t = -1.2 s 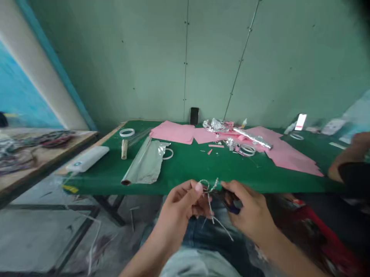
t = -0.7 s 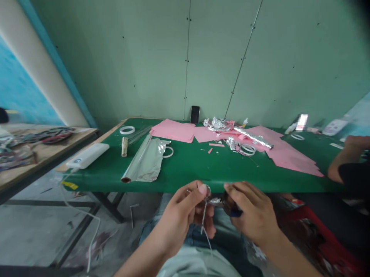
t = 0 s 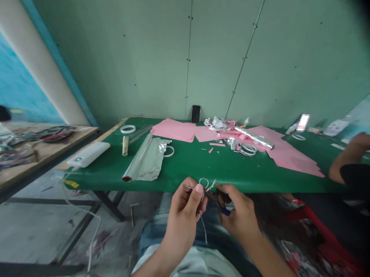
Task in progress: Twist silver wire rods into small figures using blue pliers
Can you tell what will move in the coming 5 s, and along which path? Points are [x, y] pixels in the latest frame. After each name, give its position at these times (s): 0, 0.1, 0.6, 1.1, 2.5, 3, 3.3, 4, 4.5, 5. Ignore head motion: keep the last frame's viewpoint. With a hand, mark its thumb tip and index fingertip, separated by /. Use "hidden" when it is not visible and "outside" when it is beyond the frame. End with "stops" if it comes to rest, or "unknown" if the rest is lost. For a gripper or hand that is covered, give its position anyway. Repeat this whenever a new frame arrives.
blue-handled pliers: [221, 202] [220, 204] [215, 207] [237, 176] [237, 201] [237, 200] [239, 201] [224, 202] [231, 202] [230, 205]
left hand: [203, 182]/[198, 201] [203, 182]/[199, 201] [205, 182]/[201, 196] [212, 179]/[202, 197] [209, 177]/[203, 196] [212, 180]/[202, 199] [214, 180]/[202, 198] [210, 177]/[205, 192] stops
right hand: [224, 202]/[215, 190] [217, 205]/[212, 195] [208, 204]/[209, 204] [218, 171]/[220, 171] [231, 196]/[225, 178] [237, 191]/[224, 176] [239, 192]/[224, 178] [219, 204]/[208, 190] [228, 196]/[221, 179] [230, 200]/[217, 185]

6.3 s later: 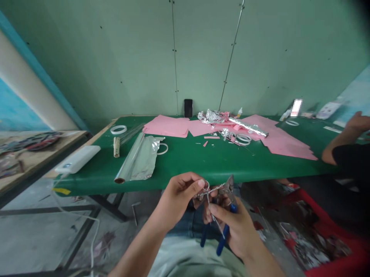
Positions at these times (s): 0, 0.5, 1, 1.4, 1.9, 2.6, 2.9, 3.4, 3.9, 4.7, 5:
twisted silver wire figure: [208, 196] [209, 199] [210, 197] [206, 198] [209, 191] [211, 189] [211, 189] [195, 175] [203, 182] [203, 189] [201, 184]
blue-handled pliers: [228, 204] [227, 209] [226, 209] [238, 188] [243, 189] [245, 191] [249, 193] [232, 189] [233, 190] [236, 188] [226, 186]
left hand: [207, 179]/[205, 191] [210, 184]/[212, 189] [215, 190]/[210, 193] [213, 191]/[208, 194] [212, 190]/[211, 175] [218, 201]/[212, 192] [218, 199]/[223, 194] [203, 178]/[205, 179] [202, 182]/[210, 181] [202, 183]/[202, 191] [201, 178]/[199, 187]
right hand: [209, 205]/[211, 197] [213, 207]/[212, 200] [211, 205]/[211, 198] [221, 186]/[224, 178] [226, 183]/[229, 177] [227, 184]/[230, 178] [230, 184]/[233, 179] [215, 186]/[215, 178] [217, 187]/[219, 182] [218, 184]/[219, 180] [212, 185]/[211, 180]

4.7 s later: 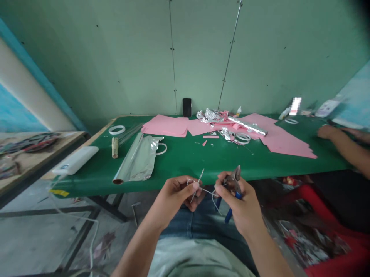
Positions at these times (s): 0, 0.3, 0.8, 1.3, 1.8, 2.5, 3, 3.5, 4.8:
twisted silver wire figure: [202, 189] [200, 183] [200, 183] [201, 184] [204, 181] [197, 173] [174, 144] [177, 150] [179, 152]
blue-handled pliers: [234, 188] [225, 186] [225, 182] [225, 184] [228, 184] [216, 182] [216, 149] [216, 155] [216, 155]
left hand: [201, 183]/[201, 191] [200, 178]/[198, 186] [201, 178]/[201, 184] [201, 177]/[201, 178] [192, 165]/[200, 170] [196, 169]/[195, 173] [178, 140]/[176, 146] [177, 148]/[178, 153] [179, 153]/[179, 155]
right hand: [217, 184]/[218, 179] [211, 185]/[210, 179] [211, 182]/[211, 178] [211, 184]/[211, 181] [216, 182]/[215, 178] [206, 178]/[205, 175] [202, 147]/[205, 143] [157, 136]/[156, 133] [135, 135]/[135, 136]

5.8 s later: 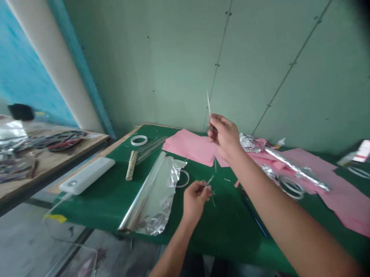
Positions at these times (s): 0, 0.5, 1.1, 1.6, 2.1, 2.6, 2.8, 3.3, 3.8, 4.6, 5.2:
twisted silver wire figure: [209, 186] [214, 184] [220, 188] [254, 227] outside outside outside outside outside outside outside
straight silver wire rod: [212, 127] [243, 186] [243, 194] [268, 230] outside outside outside outside outside outside outside
left hand: [212, 186]/[208, 188] [210, 178]/[212, 180] [219, 180]/[219, 175] [259, 227]/[245, 210] outside outside outside outside outside outside outside/[275, 274]
right hand: [210, 116]/[207, 117] [249, 193]/[239, 186] [242, 196]/[242, 188] [270, 230]/[255, 216] outside outside outside outside outside outside outside

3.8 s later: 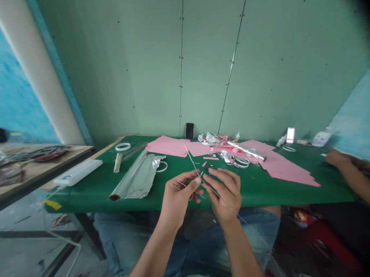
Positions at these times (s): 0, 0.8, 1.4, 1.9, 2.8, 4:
twisted silver wire figure: [193, 187] [194, 188] [191, 178] [189, 176] [194, 198] [200, 203]
straight silver wire rod: [204, 181] [205, 178] [219, 178] [218, 178] [206, 177] [204, 187]
left hand: [203, 177]/[201, 173] [203, 181]/[203, 177] [198, 175]/[191, 170] [192, 173]/[194, 174] [197, 179]/[197, 181] [203, 184]/[202, 190]
right hand: [205, 181]/[201, 177] [210, 174]/[206, 179] [205, 178]/[200, 178] [200, 180]/[195, 182] [202, 178]/[203, 189] [206, 176]/[204, 181]

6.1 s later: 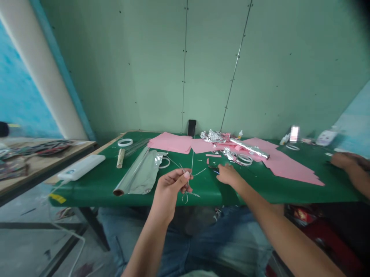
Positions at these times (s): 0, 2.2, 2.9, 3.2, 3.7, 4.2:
twisted silver wire figure: [187, 192] [194, 230] [194, 229] [193, 228] [195, 232] [199, 236]
blue-handled pliers: [217, 169] [240, 206] [239, 203] [239, 204] [241, 206] [241, 207]
straight silver wire rod: [191, 176] [210, 206] [208, 202] [207, 203] [206, 204] [208, 207]
left hand: [191, 173]/[192, 177] [211, 198]/[215, 202] [209, 194]/[197, 209] [207, 187]/[195, 213] [202, 185]/[203, 204] [206, 191]/[202, 215]
right hand: [215, 171]/[217, 167] [268, 193]/[233, 186] [266, 197]/[231, 184] [268, 200]/[231, 185] [270, 205]/[232, 189] [273, 208]/[233, 190]

